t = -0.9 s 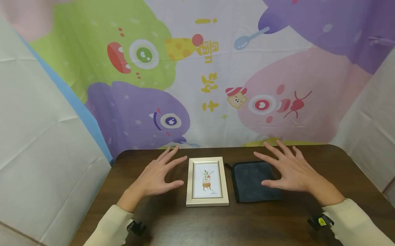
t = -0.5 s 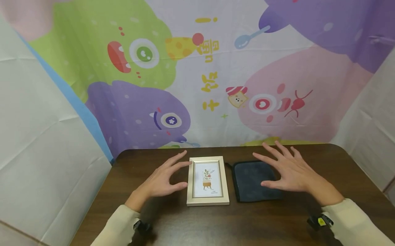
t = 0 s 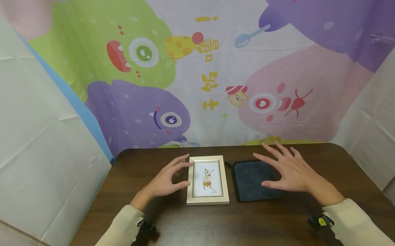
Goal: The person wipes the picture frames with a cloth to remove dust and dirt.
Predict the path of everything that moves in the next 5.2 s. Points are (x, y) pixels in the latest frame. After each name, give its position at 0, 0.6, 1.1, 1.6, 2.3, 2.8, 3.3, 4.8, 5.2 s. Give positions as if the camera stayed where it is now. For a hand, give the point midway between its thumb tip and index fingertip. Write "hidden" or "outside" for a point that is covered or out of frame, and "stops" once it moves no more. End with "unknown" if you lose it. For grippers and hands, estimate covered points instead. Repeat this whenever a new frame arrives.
left hand: (190, 171) (191, 176) (191, 180) stops

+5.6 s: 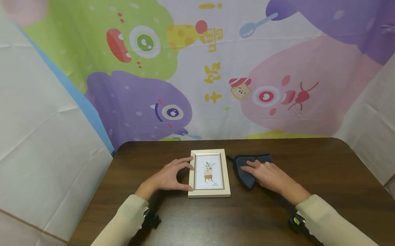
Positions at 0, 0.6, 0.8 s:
dark blue-gray cleaning cloth: (251, 169) (250, 158) (248, 155)
right hand: (244, 168) (246, 153) (245, 149)

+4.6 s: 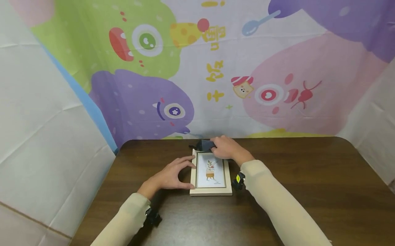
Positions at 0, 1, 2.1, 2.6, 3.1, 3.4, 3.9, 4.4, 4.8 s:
dark blue-gray cleaning cloth: (207, 146) (207, 145) (199, 146) (212, 144) (211, 144) (200, 145) (197, 144) stops
right hand: (208, 143) (207, 143) (199, 146) (212, 144) (210, 142) (201, 145) (198, 142) (195, 141) (197, 139)

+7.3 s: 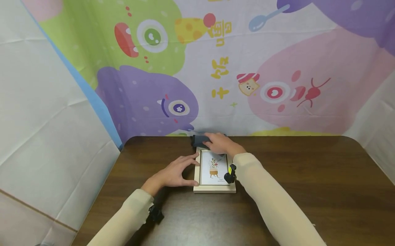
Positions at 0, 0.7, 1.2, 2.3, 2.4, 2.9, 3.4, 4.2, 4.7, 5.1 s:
dark blue-gray cleaning cloth: (202, 141) (220, 139) (204, 140) (230, 137) (231, 137) (243, 139) (240, 147) (238, 153) (240, 162) (244, 181)
right hand: (201, 137) (220, 133) (205, 138) (229, 132) (231, 132) (240, 130) (238, 139) (233, 146) (234, 156) (236, 173)

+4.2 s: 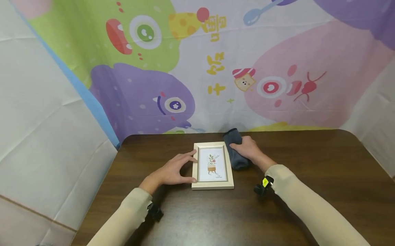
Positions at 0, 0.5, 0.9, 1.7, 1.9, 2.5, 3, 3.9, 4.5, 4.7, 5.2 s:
dark blue-gray cleaning cloth: (236, 150) (238, 159) (241, 177) (241, 172) (239, 162) (236, 148) (238, 161) (240, 168) (237, 149) (237, 148) (238, 138)
right hand: (231, 143) (232, 153) (234, 169) (232, 162) (231, 154) (230, 141) (232, 153) (232, 159) (230, 142) (231, 142) (233, 131)

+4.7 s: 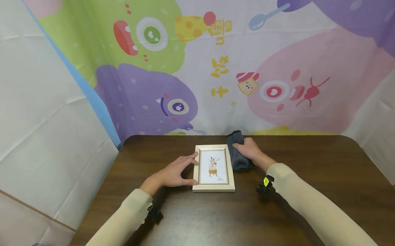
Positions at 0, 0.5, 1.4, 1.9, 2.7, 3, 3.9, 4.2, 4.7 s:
dark blue-gray cleaning cloth: (238, 151) (240, 141) (228, 146) (229, 151) (233, 178) (231, 164) (229, 156) (231, 173) (231, 176)
right hand: (232, 144) (235, 133) (224, 150) (225, 156) (227, 184) (226, 168) (223, 161) (225, 181) (226, 183)

